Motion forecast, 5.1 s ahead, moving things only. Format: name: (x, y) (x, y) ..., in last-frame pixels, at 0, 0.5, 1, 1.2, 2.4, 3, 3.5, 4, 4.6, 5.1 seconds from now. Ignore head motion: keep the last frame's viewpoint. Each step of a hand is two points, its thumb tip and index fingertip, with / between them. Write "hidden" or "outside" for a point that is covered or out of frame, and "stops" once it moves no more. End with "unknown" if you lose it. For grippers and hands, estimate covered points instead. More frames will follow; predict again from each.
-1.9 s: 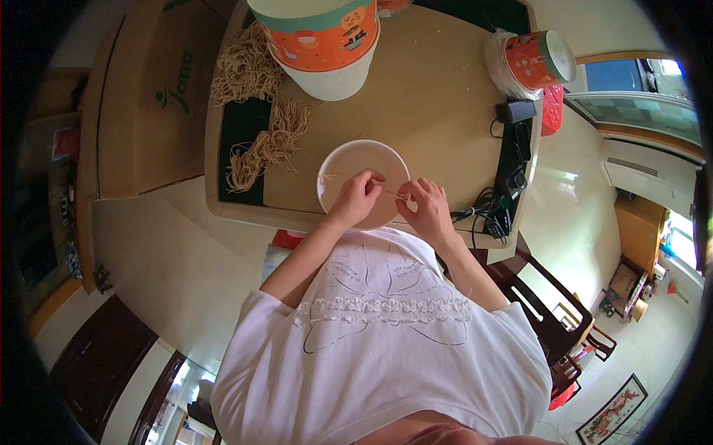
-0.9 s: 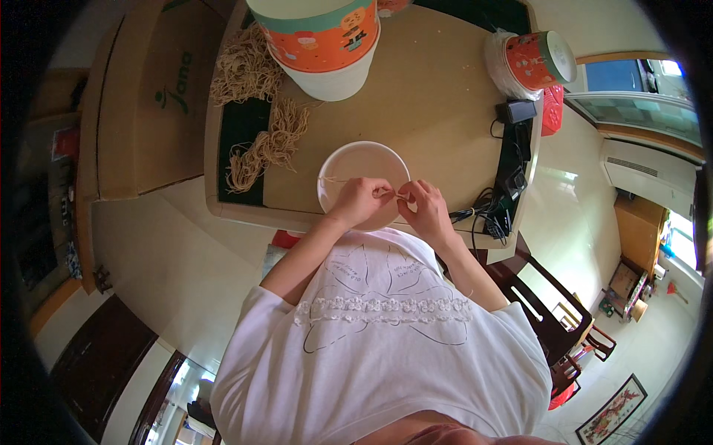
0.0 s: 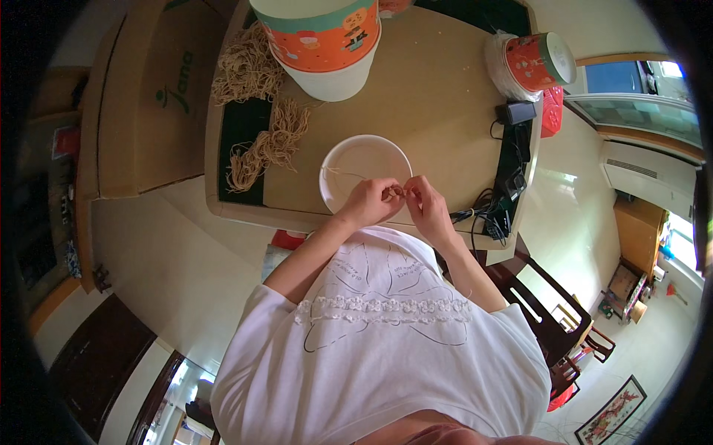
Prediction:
piece of tan twine: (390, 190) (386, 186) (386, 188) (389, 186) (382, 188) (382, 198) (388, 192) (381, 190) (361, 174) (361, 178)
left hand: (403, 198)/(400, 189) (385, 187)/(381, 187) (382, 189)/(381, 185) (387, 187)/(384, 187) (367, 186)/(365, 184) (380, 203)/(382, 188) (392, 203)/(389, 200) (389, 195)/(385, 193) (394, 201)/(391, 197) (393, 201)/(389, 193)

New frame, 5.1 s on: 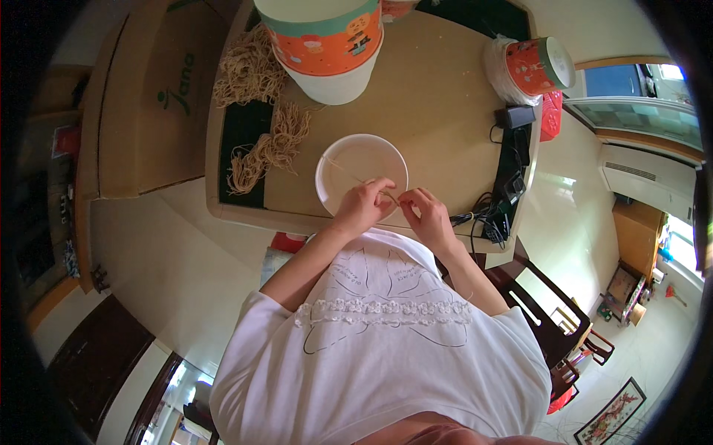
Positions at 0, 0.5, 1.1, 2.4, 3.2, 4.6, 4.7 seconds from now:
white paper bucket: (362, 179) (361, 180) (359, 181) (357, 181) (360, 183) (357, 197) (357, 197)
piece of tan twine: (361, 181) (358, 181) (358, 184) (356, 185) (358, 184) (347, 195) (349, 194)

